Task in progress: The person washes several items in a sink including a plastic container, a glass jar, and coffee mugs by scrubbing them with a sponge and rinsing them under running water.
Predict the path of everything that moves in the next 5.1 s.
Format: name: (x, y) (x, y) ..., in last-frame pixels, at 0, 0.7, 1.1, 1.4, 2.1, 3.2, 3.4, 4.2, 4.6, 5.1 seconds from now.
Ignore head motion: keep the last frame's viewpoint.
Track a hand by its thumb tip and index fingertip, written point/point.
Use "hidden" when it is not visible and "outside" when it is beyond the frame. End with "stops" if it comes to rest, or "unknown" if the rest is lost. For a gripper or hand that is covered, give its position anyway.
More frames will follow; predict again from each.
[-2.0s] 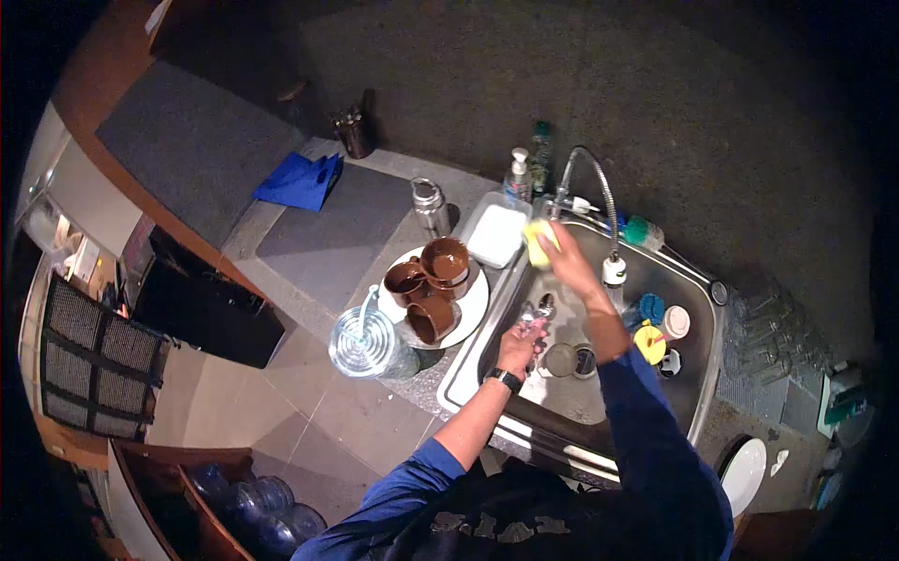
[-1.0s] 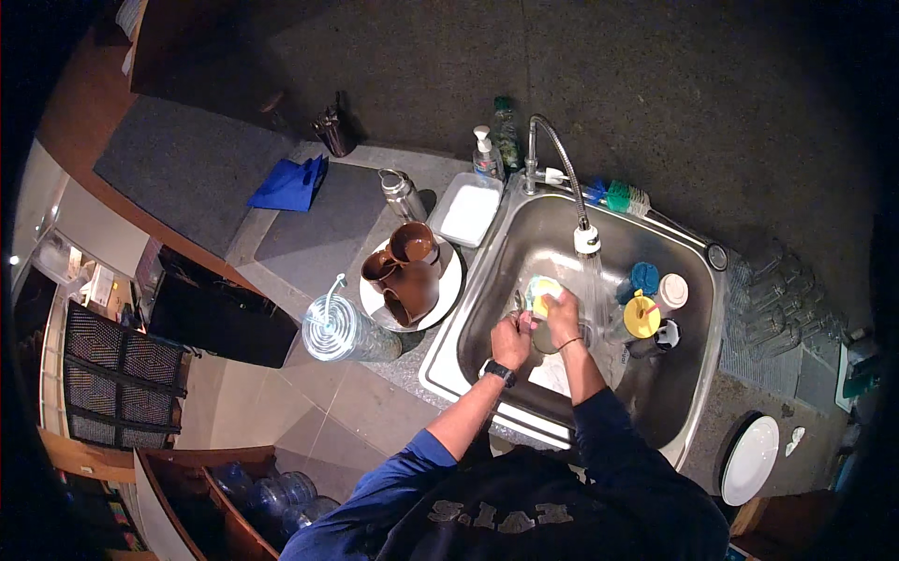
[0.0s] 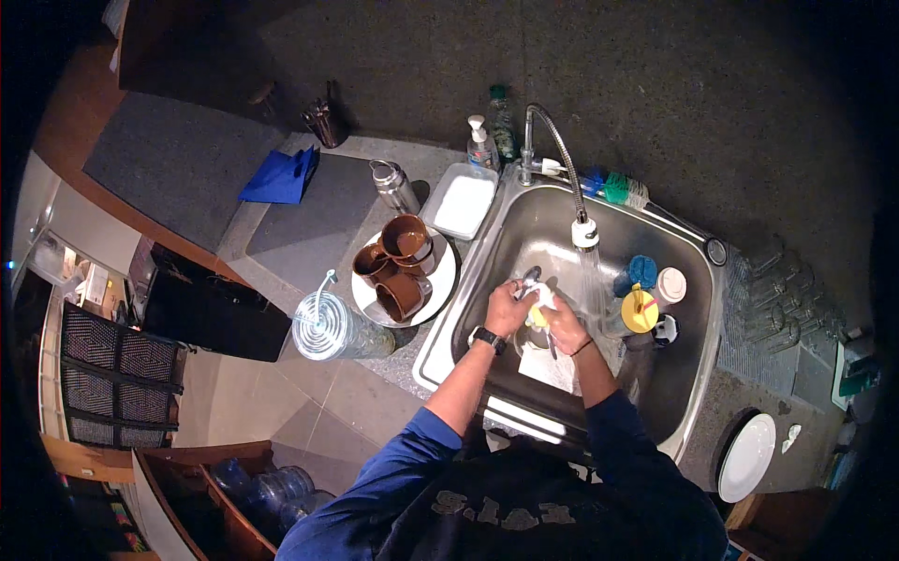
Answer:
yellow and blue sponge: (538, 309) (540, 305) (531, 344) (549, 298) (576, 270) (535, 286) (540, 291) (559, 321) (452, 198) (456, 210)
bunch of metal cutlery: (531, 285) (529, 281) (506, 295) (527, 307) (539, 293) (515, 315) (524, 315) (521, 298) (550, 296) (584, 295)
left hand: (536, 291)/(527, 291) (535, 284)/(527, 294) (502, 258)/(508, 265) (526, 299)/(534, 309) (527, 307)/(529, 306) (528, 317)/(528, 331) (524, 323)/(525, 332) (520, 279)/(525, 275) (543, 289)/(548, 283) (577, 306)/(582, 305)
right hand: (536, 306)/(530, 296) (537, 314)/(534, 303) (538, 344)/(538, 335) (556, 292)/(544, 290) (570, 281)/(584, 264) (529, 289)/(528, 286) (536, 295)/(534, 291) (556, 326)/(557, 316) (464, 199)/(461, 186) (587, 292)/(587, 291)

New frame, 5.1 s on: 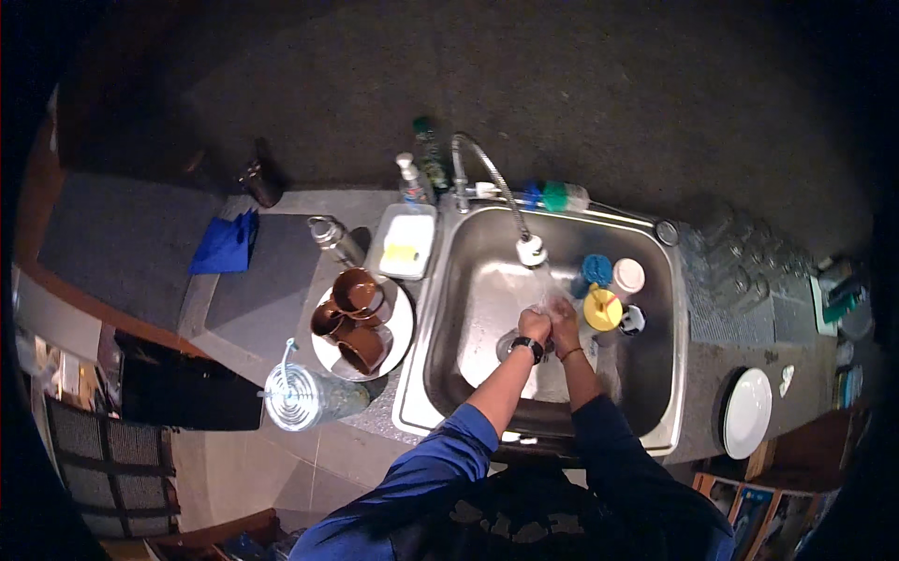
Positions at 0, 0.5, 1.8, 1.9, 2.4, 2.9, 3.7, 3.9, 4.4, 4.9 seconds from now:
left hand: (541, 316)/(546, 315) (533, 315)/(537, 311) (535, 318)/(534, 322) (536, 316)/(538, 319) (537, 299)/(548, 322) (539, 303)/(545, 316) (531, 307)/(531, 316) (532, 307)/(529, 315) (531, 306)/(528, 319) (551, 301)/(557, 306)
right hand: (547, 302)/(548, 301) (544, 296)/(551, 289) (543, 290)/(544, 288) (539, 292)/(540, 287) (543, 289)/(548, 284) (545, 288)/(547, 281) (533, 290)/(534, 289) (535, 292)/(537, 286) (534, 298)/(541, 294) (556, 274)/(551, 274)

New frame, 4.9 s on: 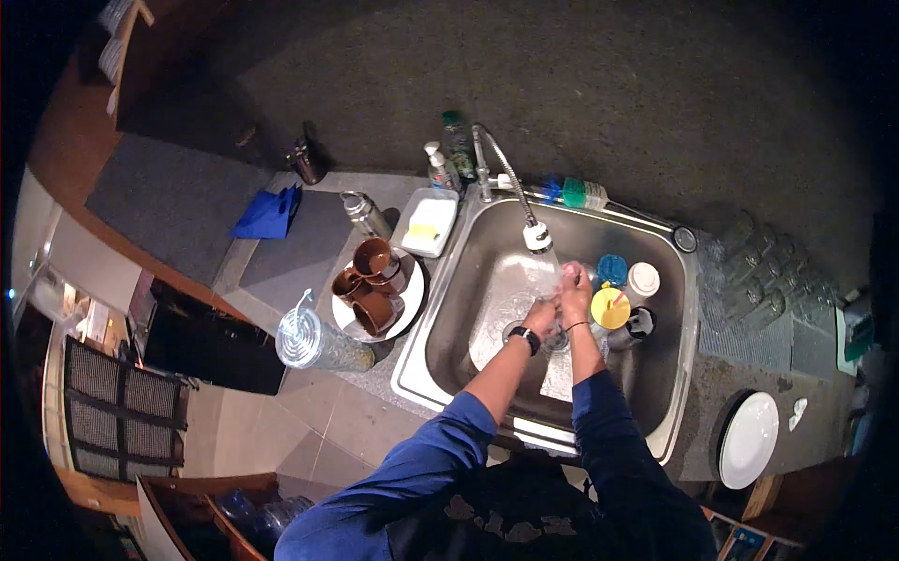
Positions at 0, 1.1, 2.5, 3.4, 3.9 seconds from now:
bunch of metal cutlery: (558, 295) (558, 339) hidden hidden hidden
brown ceramic mug: (375, 261) (375, 261) (375, 261) (385, 251) (555, 294)
left hand: (560, 294)/(567, 300) (540, 349)/(540, 348) (335, 498)/(344, 501) (368, 442)/(373, 440) (446, 339)/(448, 332)
right hand: (568, 267)/(564, 268) (564, 328)/(566, 329) (259, 140)/(263, 130) (389, 277)/(386, 230) (546, 303)/(567, 284)

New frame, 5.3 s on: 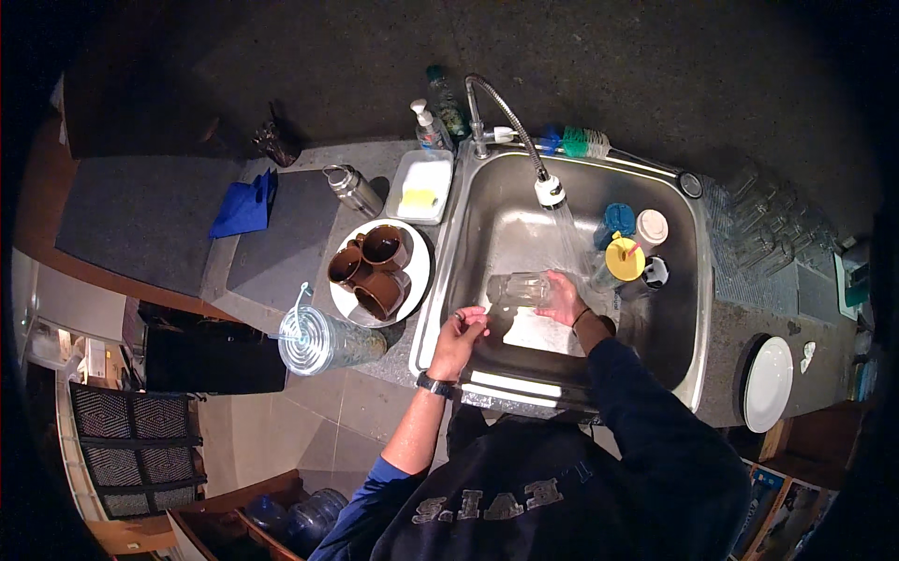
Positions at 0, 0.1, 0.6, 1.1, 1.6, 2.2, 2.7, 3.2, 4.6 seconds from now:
yellow and blue sponge: (419, 198) (419, 198) (419, 198) (419, 198) hidden hidden (550, 246) (541, 279) (535, 256)
clear drinking glass: (520, 290) (521, 277) (511, 288) (511, 300) hidden hidden (509, 271) (531, 258) (546, 260)
left hand: (486, 322)/(484, 313) (501, 313)/(490, 304) (505, 265)/(509, 279) (515, 276)/(519, 287) (498, 285)/(512, 287) (494, 276)/(508, 278) (488, 250)/(513, 258) (508, 242)/(524, 244) (518, 234)/(538, 236)
right hand: (553, 273)/(539, 274) (554, 267)/(532, 267) (512, 229)/(523, 218) (513, 123)/(524, 122) (407, 211)/(402, 201) (417, 182)/(415, 180) (546, 251)/(542, 228) (550, 299)/(545, 284) (517, 259)/(516, 241)

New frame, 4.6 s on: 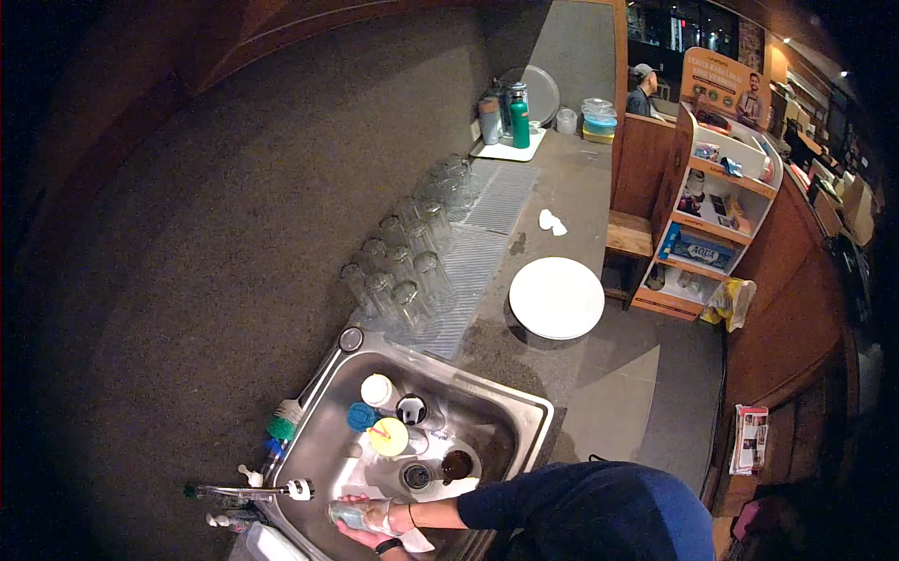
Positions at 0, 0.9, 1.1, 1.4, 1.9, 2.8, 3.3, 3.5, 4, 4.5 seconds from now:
yellow and blue sponge: (357, 515) (351, 525) (347, 525) (351, 521) (360, 521) (363, 514) (362, 514) (358, 513) (362, 476) (343, 492)
clear drinking glass: (358, 515) (342, 521) (332, 524) (333, 517) (349, 518) (353, 510) (357, 512) (349, 514) (370, 511) (386, 523)
left hand: (336, 517)/(346, 499) (325, 519)/(333, 508) (332, 524)/(336, 511) (325, 528)/(330, 510) (326, 515)/(337, 499) (323, 513)/(331, 503) (346, 517)/(330, 511) (331, 516)/(334, 509) (348, 539)/(369, 529) (379, 526)/(385, 520)
right hand: (356, 527)/(343, 519) (354, 530)/(341, 524) (350, 530)/(337, 524) (349, 527)/(337, 520) (361, 524)/(348, 521) (363, 525)/(359, 512) (359, 525)/(355, 510) (362, 498)/(358, 497) (349, 486)/(357, 475) (341, 503)/(347, 486)

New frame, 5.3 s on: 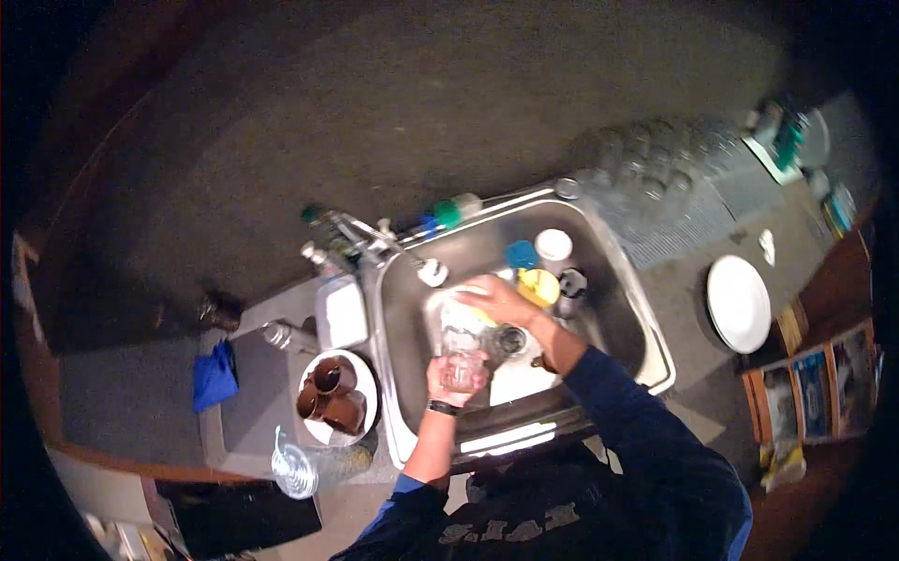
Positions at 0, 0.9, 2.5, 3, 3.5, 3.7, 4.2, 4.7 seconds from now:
yellow and blue sponge: (480, 311) (500, 305) (502, 291) (488, 297) (490, 292) (495, 281) (487, 301) (482, 300)
clear drinking glass: (462, 351) (459, 355) (464, 342) (459, 333) (456, 337) (455, 336) (460, 325) (455, 338)
left hand: (441, 359)/(476, 343) (436, 373)/(483, 334) (415, 346)/(480, 319) (419, 345)/(478, 325) (412, 349)/(474, 320) (412, 348)/(477, 319) (439, 339)/(465, 319) (430, 346)/(471, 329)
right hand: (455, 297)/(463, 301) (480, 331)/(487, 318) (469, 324)/(476, 275) (452, 326)/(471, 262) (456, 315)/(469, 261) (466, 304)/(476, 254) (455, 325)/(482, 254) (458, 324)/(465, 272)

